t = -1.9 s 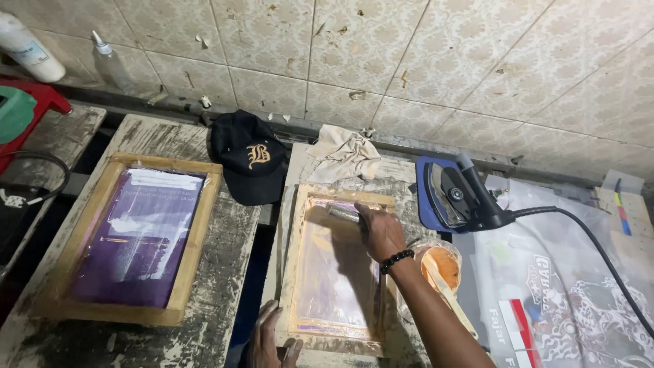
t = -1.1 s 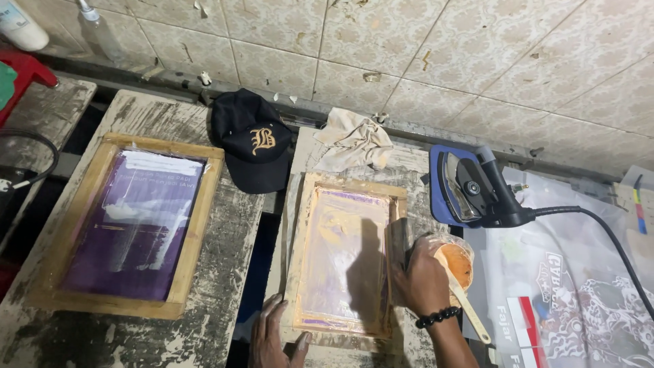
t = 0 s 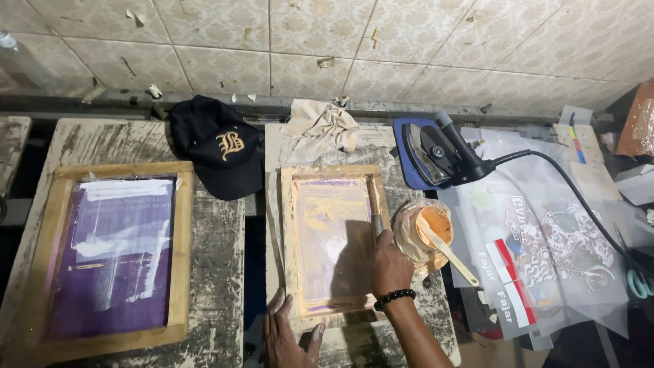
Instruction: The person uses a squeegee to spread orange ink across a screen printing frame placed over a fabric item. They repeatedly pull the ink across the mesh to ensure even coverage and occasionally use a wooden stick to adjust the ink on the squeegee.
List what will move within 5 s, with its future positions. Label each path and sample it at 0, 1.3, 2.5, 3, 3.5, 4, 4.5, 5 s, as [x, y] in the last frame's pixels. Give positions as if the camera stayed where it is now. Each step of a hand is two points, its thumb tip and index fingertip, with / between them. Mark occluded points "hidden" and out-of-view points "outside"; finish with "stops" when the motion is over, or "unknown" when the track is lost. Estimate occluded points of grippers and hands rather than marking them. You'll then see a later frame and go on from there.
ink-stained squeegee: [378, 233] [373, 206] [375, 193] [371, 186] [365, 185] [337, 186] [335, 201] [340, 198]
right hand: [385, 246]/[386, 245] [380, 223]/[380, 212] [386, 192]/[382, 197] [379, 193]/[378, 189] [372, 197]/[374, 172] [344, 190]/[339, 183] [340, 196]/[331, 197] [341, 192]/[333, 195]

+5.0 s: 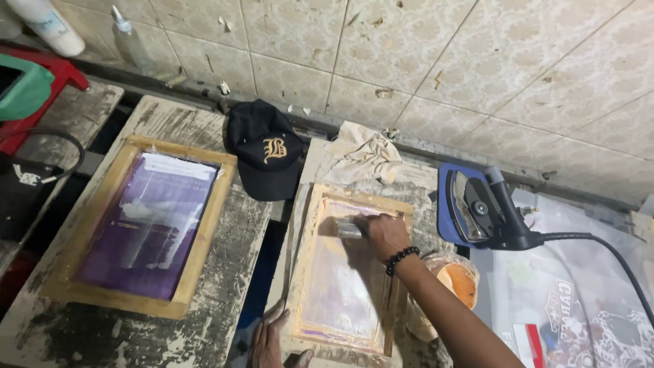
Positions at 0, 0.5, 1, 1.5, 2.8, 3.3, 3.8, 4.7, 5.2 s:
ink-stained squeegee: [360, 229] [359, 221] [363, 221] [362, 231] [358, 257] [355, 252] [347, 255] [352, 230] [349, 246]
right hand: [363, 223]/[355, 224] [365, 221]/[361, 216] [367, 217]/[368, 219] [362, 228]/[358, 225] [365, 256]/[354, 246] [360, 249]/[353, 241] [350, 254]/[348, 253] [362, 231]/[355, 230] [351, 249]/[347, 237]

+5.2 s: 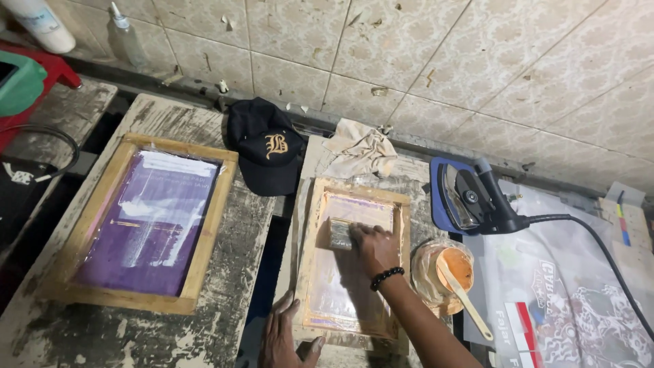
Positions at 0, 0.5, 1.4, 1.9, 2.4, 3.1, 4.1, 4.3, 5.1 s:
ink-stained squeegee: [353, 236] [356, 213] [353, 259] [353, 227] [352, 238] [352, 233] [352, 215] [347, 245] [361, 219]
left hand: [321, 331]/[299, 301] [323, 330]/[299, 300] [321, 332]/[299, 302] [326, 347]/[298, 302] [327, 338]/[298, 301] stops
right hand: [355, 238]/[350, 228] [362, 207]/[358, 216] [365, 255]/[348, 249] [356, 227]/[351, 222] [358, 244]/[352, 228] [353, 222]/[349, 225] [360, 215]/[354, 217] [351, 243]/[345, 239] [365, 215]/[362, 220]

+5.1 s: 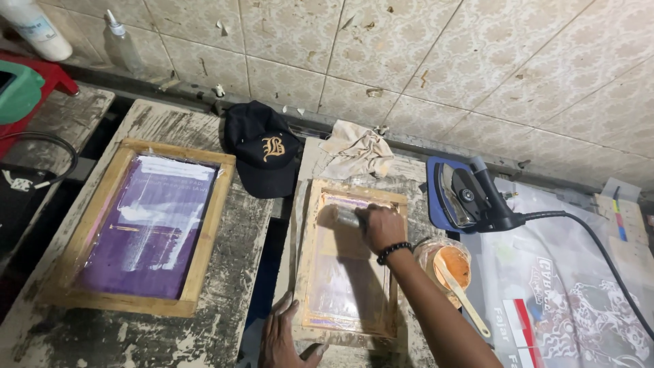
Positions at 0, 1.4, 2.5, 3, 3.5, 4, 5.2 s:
ink-stained squeegee: [358, 218] [351, 220] [389, 247] [350, 233] [356, 211] [345, 265] [349, 250]
right hand: [362, 214]/[359, 219] [358, 218]/[352, 215] [391, 257]/[390, 253] [360, 248]/[350, 225] [365, 210]/[365, 217] [354, 257]/[346, 260] [352, 246]/[349, 243]

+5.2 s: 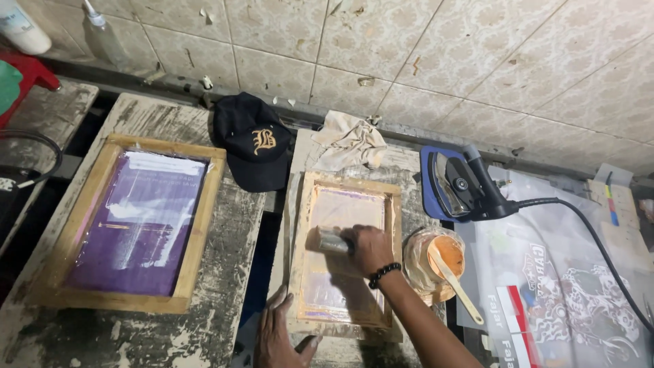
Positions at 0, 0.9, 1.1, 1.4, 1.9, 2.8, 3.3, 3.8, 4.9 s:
ink-stained squeegee: [342, 243] [344, 203] [341, 225] [341, 257] [345, 236] [344, 230] [346, 203] [344, 260] [344, 246]
right hand: [345, 240]/[343, 237] [351, 198]/[345, 196] [347, 220]/[345, 220] [348, 253]/[340, 252] [357, 231]/[344, 228] [348, 234]/[344, 221] [351, 199]/[346, 200] [351, 257]/[344, 254] [353, 242]/[342, 237]

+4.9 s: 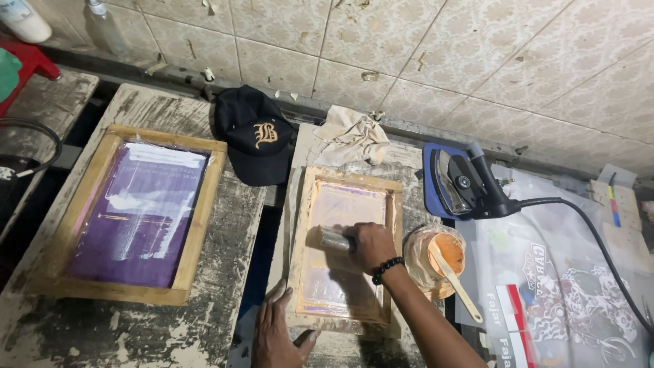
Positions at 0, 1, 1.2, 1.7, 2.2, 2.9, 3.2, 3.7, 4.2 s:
ink-stained squeegee: [344, 241] [379, 261] [378, 275] [342, 281] [332, 276] [342, 273] [340, 273] [332, 277] [325, 278]
wooden ink stick: [456, 283] [456, 283] [456, 283] [456, 283] [474, 279] [411, 348] [408, 345] [401, 333] [398, 316]
left hand: [318, 330]/[290, 288] [347, 351]/[340, 334] [357, 306]/[358, 303] [317, 267]/[303, 259] [312, 255]/[299, 243] [327, 251]/[314, 236] [324, 252]/[310, 236] [315, 255]/[303, 238] [307, 255]/[294, 238]
right hand: [354, 238]/[343, 232] [385, 265]/[392, 260] [378, 282]/[376, 281] [413, 352]/[413, 337] [498, 305]/[491, 296] outside/[434, 357] [444, 366]/[432, 354] [436, 353]/[425, 340] [430, 334]/[421, 322]

